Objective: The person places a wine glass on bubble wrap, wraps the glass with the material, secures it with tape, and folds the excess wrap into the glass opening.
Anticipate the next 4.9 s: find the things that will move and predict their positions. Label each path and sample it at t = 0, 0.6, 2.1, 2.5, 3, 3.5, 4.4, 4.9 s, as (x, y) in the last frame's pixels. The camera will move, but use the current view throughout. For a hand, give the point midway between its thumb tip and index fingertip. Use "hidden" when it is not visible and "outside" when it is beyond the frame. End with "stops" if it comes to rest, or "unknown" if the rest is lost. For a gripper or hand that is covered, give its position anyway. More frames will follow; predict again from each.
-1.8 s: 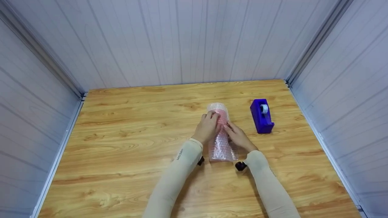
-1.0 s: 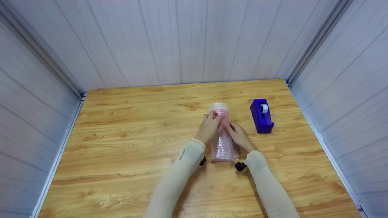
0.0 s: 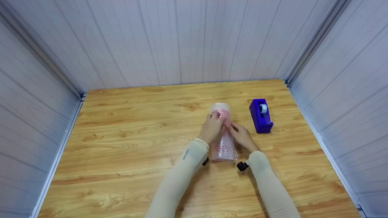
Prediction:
red glass in bubble wrap: (223, 132) (223, 132) (217, 132) (214, 133) (211, 133) (208, 135) stops
left hand: (222, 121) (222, 121) (209, 121) (205, 121) (201, 122) (199, 125) (198, 128) (204, 119)
right hand: (225, 124) (225, 124) (220, 121) (218, 121) (215, 122) (211, 122) (208, 125) (210, 126)

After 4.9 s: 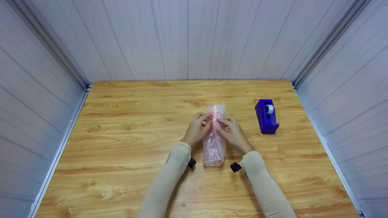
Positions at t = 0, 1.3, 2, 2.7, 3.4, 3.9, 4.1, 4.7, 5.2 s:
right hand: (215, 123) (214, 131) (214, 133) (227, 121) (255, 117) (273, 118) (273, 119) (273, 118) (273, 116)

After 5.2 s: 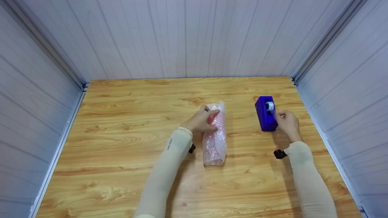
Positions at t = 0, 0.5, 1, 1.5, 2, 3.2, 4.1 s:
piece of clear tape: (273, 113) (274, 112) (274, 112) (274, 113) (275, 116) (275, 120) (274, 125)
right hand: (274, 113) (274, 112) (275, 112) (275, 113) (277, 116) (277, 123) (272, 124)

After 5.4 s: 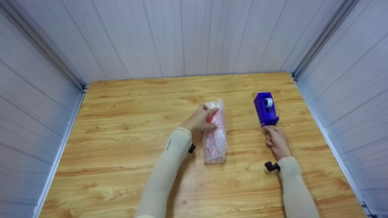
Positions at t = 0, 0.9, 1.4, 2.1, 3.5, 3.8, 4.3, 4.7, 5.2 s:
piece of clear tape: (266, 127) (252, 122) (237, 116) (218, 114) hidden (215, 117) stops
left hand: (215, 117) (216, 116) (216, 116) (216, 116) (217, 117) (216, 117) (215, 117) (214, 115) (209, 111)
right hand: (261, 126) (250, 120) (235, 114) (217, 114) (217, 116) (218, 116) stops

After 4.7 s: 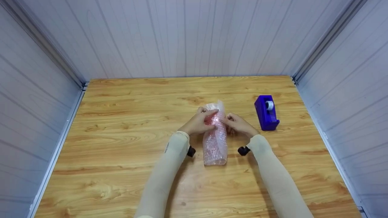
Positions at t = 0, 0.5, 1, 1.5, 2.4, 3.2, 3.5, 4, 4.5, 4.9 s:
red glass in bubble wrap: (215, 133) (215, 133) (214, 132) (212, 126) (215, 119) (215, 119) (214, 120) (213, 120) (214, 122) (213, 124)
left hand: (215, 117) (210, 113) (207, 117) (207, 107) (207, 109) (208, 109) (207, 110) (206, 109) (210, 110) (212, 113)
right hand: (222, 120) (221, 119) (218, 121) (217, 112) (220, 111) (221, 112) (221, 112) (222, 111) (221, 110) (220, 113)

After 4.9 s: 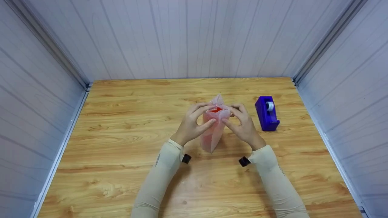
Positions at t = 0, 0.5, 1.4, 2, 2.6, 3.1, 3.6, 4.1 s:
left hand: (213, 113) (212, 115) (210, 116) (210, 118) (210, 119) (209, 121) (210, 125) (209, 125)
right hand: (221, 113) (222, 116) (219, 122) (219, 125) (216, 127) stops

